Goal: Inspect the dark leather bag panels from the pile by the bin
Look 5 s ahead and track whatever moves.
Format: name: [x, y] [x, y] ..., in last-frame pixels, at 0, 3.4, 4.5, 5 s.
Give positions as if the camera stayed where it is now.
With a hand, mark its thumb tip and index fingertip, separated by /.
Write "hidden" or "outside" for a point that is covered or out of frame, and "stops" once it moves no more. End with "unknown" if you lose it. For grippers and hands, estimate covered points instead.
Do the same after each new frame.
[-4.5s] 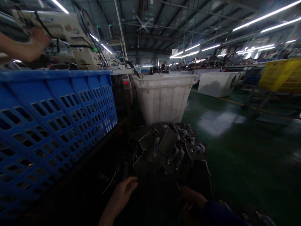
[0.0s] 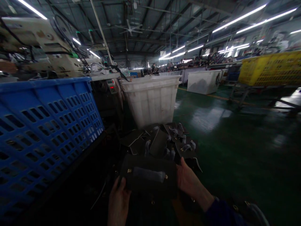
dark leather panel with wrapped handle: hidden [125, 191] [134, 174] [147, 185]
left hand: [126, 177]/[124, 174] [97, 185]/[100, 183] [105, 185]/[123, 169] [128, 196]/[133, 187]

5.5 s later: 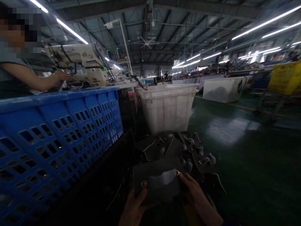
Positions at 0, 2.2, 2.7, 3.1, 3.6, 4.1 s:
dark leather panel with wrapped handle: [161, 153] hidden [156, 183] [159, 188] [164, 194] [166, 192]
left hand: [141, 185]/[143, 178] [108, 187]/[112, 186] [118, 184]/[123, 184] [128, 181]/[132, 181] [131, 180]/[143, 177] [144, 185]/[144, 182]

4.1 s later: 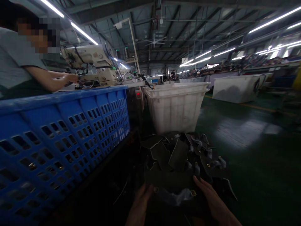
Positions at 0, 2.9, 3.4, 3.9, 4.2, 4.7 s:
dark leather panel with wrapped handle: hidden [166, 198] [165, 193] [166, 197] [173, 184] [166, 189]
left hand: [151, 184]/[150, 181] [139, 182]/[135, 168] [142, 179]/[141, 176] [145, 181]/[143, 179] [131, 176]/[148, 176] [142, 181]/[141, 174]
right hand: [194, 175]/[188, 174] [191, 194]/[183, 191] [193, 180]/[181, 179] [189, 180]/[182, 171] [192, 176]/[189, 171] [201, 169]/[182, 168]

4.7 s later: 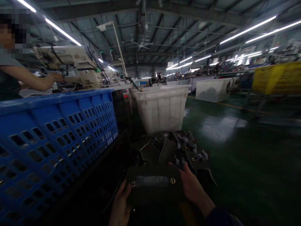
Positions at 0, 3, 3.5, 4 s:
dark leather panel with wrapped handle: hidden [132, 180] [146, 180] [144, 180]
left hand: [132, 181]/[130, 175] [138, 192]/[141, 178] [126, 181]/[127, 177] [123, 182]/[122, 177]

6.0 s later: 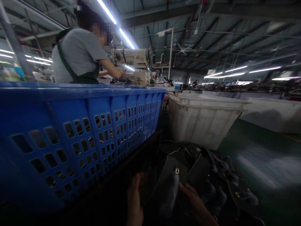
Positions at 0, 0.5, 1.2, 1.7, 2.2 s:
dark leather panel with wrapped handle: [169, 188] [188, 184] [192, 186] [192, 187] [189, 187]
left hand: [138, 174]/[143, 173] [174, 185]/[170, 179] [175, 179]/[165, 171] [175, 187]/[167, 177] [170, 181]/[160, 170]

